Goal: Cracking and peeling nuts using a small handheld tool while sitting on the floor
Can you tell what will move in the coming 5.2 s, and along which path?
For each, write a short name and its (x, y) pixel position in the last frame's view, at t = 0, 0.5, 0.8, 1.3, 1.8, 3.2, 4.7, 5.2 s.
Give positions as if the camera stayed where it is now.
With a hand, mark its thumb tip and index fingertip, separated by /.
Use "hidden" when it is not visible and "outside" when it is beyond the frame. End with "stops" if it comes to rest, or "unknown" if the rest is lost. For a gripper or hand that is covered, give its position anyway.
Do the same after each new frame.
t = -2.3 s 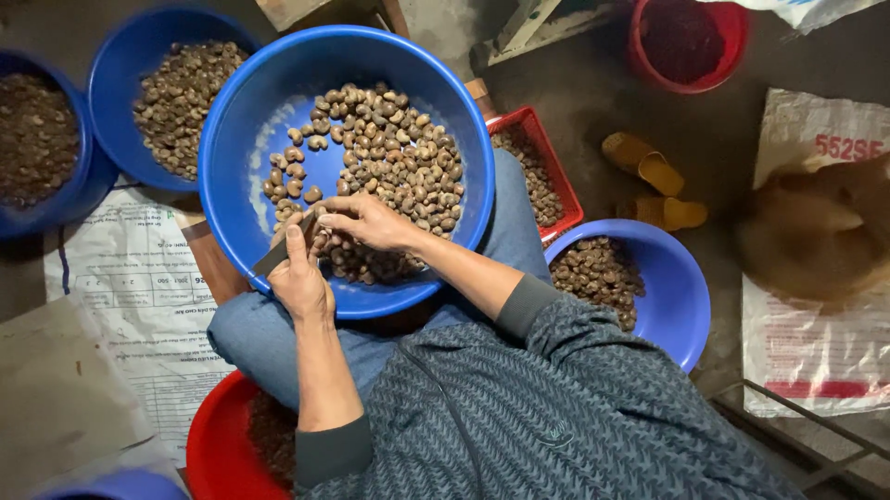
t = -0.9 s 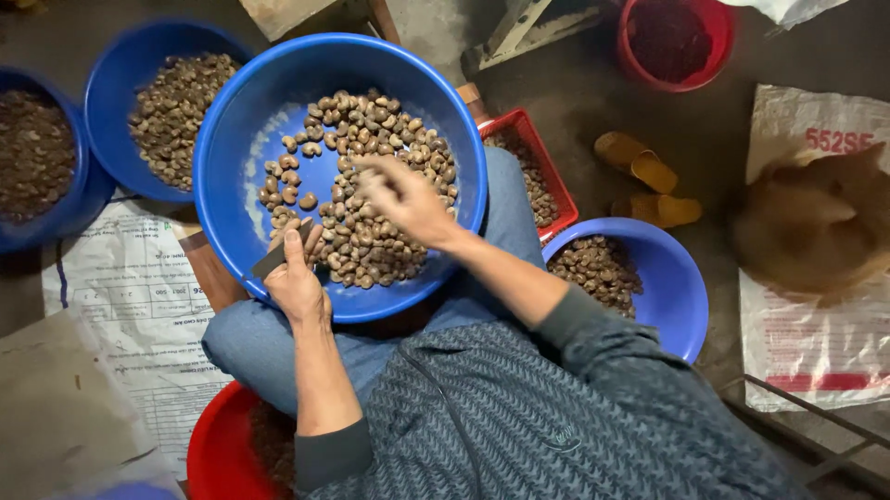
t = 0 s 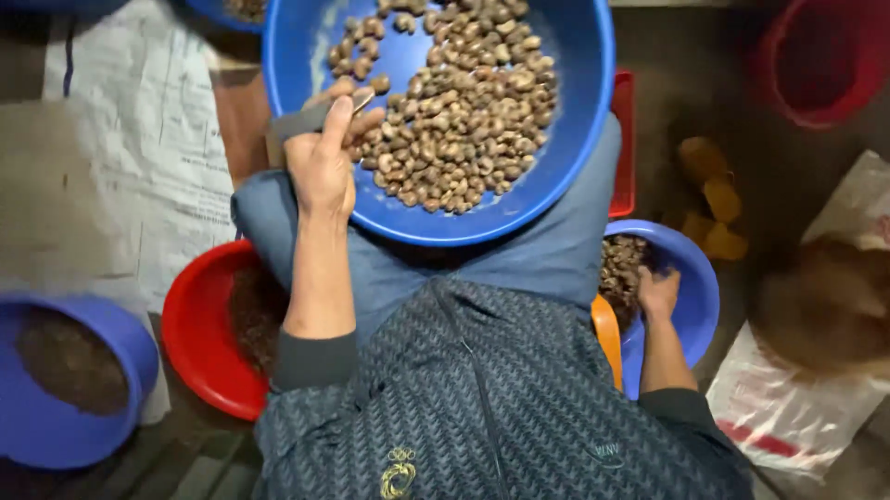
small dark peeling knife: (314, 118) (308, 125) (315, 135) (317, 136) (345, 136) (329, 136) (334, 135) (341, 134)
brown cashew nut: hidden hidden hidden (371, 106) (376, 119) (378, 114) (395, 111) hidden
left hand: (345, 107)/(342, 90) (337, 111)/(338, 95) (342, 114)/(342, 98) (343, 110)/(345, 99) (373, 118)/(377, 103) (350, 119)/(352, 104) (360, 116)/(363, 104) (367, 118)/(369, 112)
right hand: (642, 268)/(668, 268) (458, 106)/(442, 71) (379, 89)/(374, 86) (375, 116)/(380, 115) (386, 123)/(381, 113) (386, 118)/(387, 109) (405, 127)/(393, 92) (651, 166)/(676, 146)

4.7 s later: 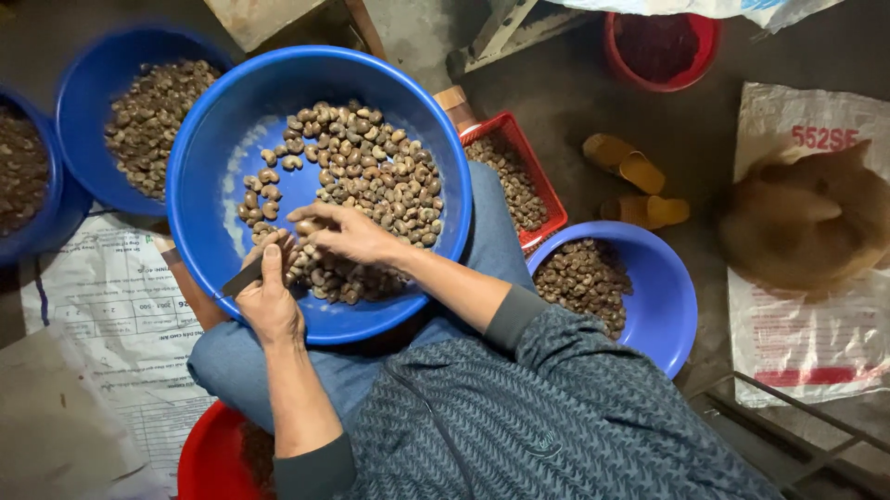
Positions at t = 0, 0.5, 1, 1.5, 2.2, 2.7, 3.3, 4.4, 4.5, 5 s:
right hand: (313, 238)/(294, 215) (540, 186)/(554, 161) (582, 244)/(603, 235) (345, 192)/(319, 173) (317, 207)/(313, 206) (296, 256)/(292, 234) (305, 242)/(302, 225) (304, 254)/(307, 235) stops

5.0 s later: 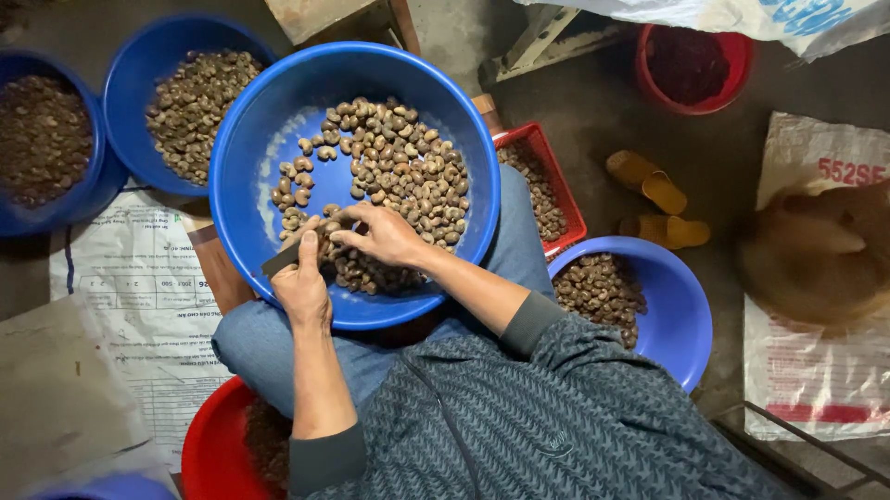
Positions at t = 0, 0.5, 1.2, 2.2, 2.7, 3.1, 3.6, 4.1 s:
brown cashew nut: (328, 229) (326, 226) (330, 227) (328, 228) (332, 235) (333, 233) (484, 186) hidden
right hand: (337, 237)/(336, 223) (335, 229)/(336, 234) (338, 232)/(333, 219) (336, 231)/(327, 210) (336, 238)/(327, 216) (340, 238)/(333, 217) (479, 194)/(487, 163) (589, 290)/(604, 283)

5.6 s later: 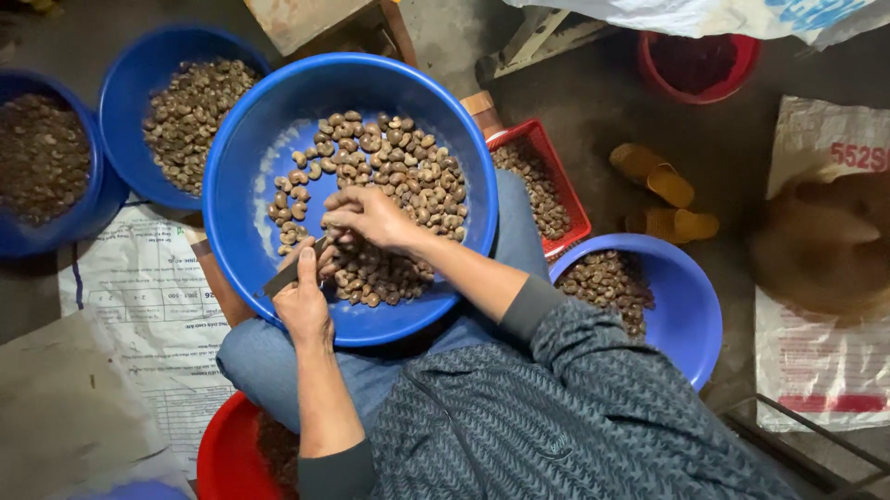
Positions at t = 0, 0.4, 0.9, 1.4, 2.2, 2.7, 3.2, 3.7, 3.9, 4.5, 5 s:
brown cashew nut: (330, 229) (322, 233) (318, 237) (321, 238) (322, 240) (319, 237) (526, 180) hidden hidden hidden hidden
right hand: (332, 217)/(329, 202) (333, 232)/(327, 218) (328, 239)/(323, 220) (328, 237)/(324, 220) (327, 242)/(323, 230) (330, 237)/(321, 232) (526, 185)/(529, 166) (606, 274)/(620, 268) (590, 205)/(603, 188) (366, 225)/(358, 221) (355, 223)/(353, 221)

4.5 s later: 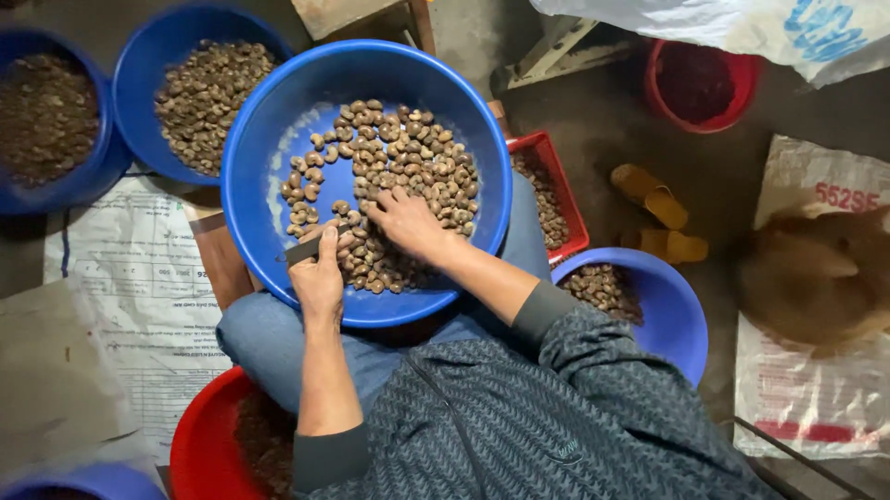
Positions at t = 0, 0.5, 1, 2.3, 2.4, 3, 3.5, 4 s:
right hand: (380, 212)/(372, 208) (368, 210)/(366, 209) (365, 217)/(360, 215) (347, 232)/(337, 201) stops

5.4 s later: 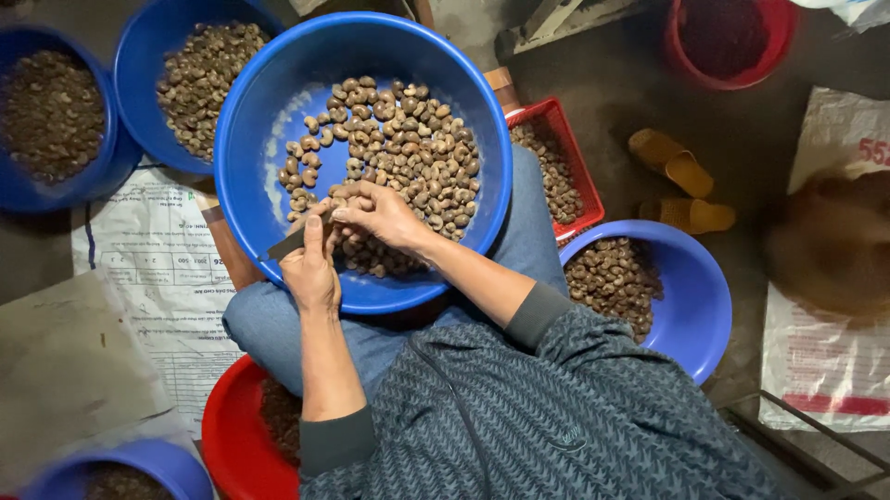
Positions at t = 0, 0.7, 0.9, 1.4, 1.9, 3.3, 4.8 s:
right hand: (340, 212)/(340, 194) (340, 217)/(340, 196) (340, 216)/(338, 196) (343, 215)/(339, 196) (343, 220)/(339, 198) (561, 178)/(575, 161) unknown

